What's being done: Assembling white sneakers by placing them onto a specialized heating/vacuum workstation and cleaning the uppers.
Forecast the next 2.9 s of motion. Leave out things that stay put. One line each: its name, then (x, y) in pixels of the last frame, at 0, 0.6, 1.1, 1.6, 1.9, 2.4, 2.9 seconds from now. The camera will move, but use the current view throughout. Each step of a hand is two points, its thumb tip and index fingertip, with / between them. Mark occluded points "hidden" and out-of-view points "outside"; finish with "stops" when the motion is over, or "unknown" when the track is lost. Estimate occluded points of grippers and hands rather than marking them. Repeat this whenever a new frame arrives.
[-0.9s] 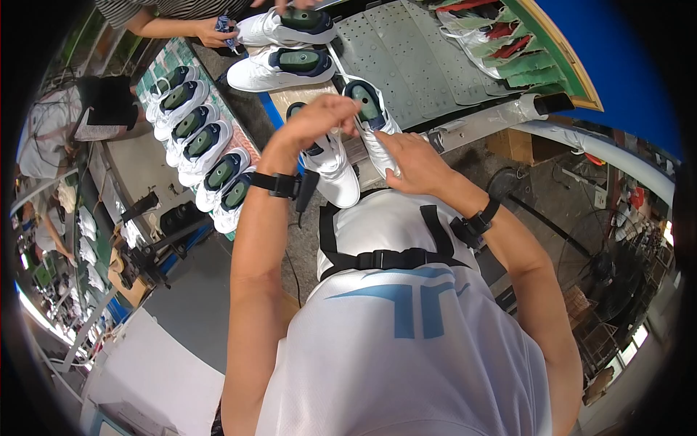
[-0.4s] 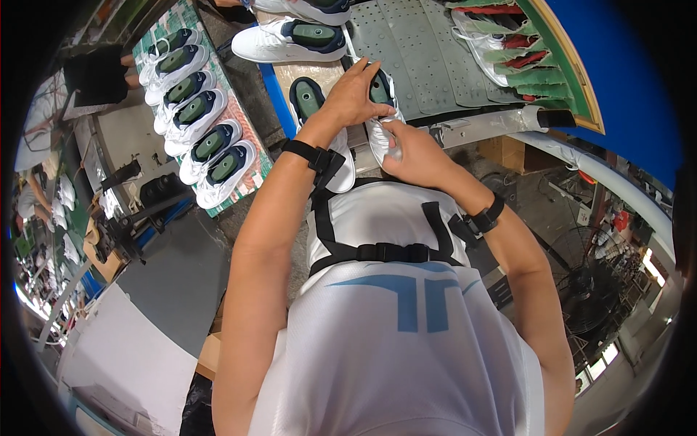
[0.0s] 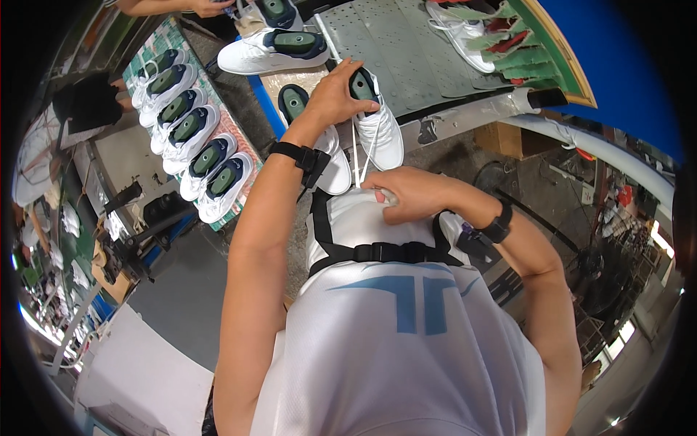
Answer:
white shoelace: (367, 161) (381, 128) (382, 128) (384, 126) (378, 120) (387, 133) (379, 131)
right hand: (387, 209)/(369, 189) (398, 146)/(396, 114) (402, 156)/(400, 128) (403, 123)/(404, 112) (378, 109)/(386, 107) (409, 154)/(415, 142) (391, 151)/(391, 117)

